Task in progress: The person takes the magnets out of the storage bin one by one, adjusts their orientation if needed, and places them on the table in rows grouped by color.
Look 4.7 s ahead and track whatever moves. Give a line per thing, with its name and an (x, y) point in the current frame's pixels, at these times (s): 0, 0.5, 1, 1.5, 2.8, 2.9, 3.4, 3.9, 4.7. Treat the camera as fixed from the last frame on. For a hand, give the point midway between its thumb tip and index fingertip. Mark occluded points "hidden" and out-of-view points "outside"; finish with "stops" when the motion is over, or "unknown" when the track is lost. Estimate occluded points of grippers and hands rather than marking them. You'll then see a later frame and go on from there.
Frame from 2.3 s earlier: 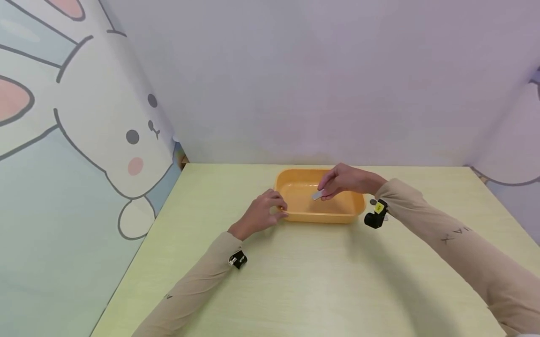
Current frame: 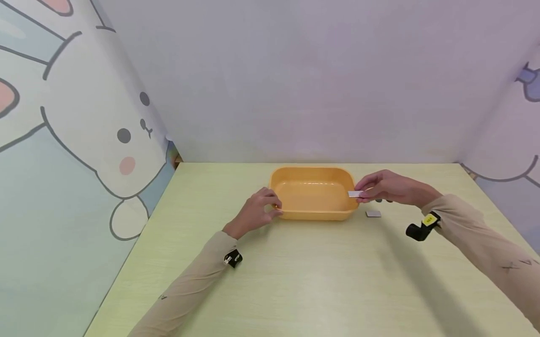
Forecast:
small silver rectangular magnet: (355, 194) (368, 193) (383, 194) (397, 197) (411, 208) (409, 209) (409, 211) stops
right hand: (361, 195) (376, 194) (390, 196) (406, 197) (421, 208) (420, 209) (418, 210) (418, 211) (417, 215)

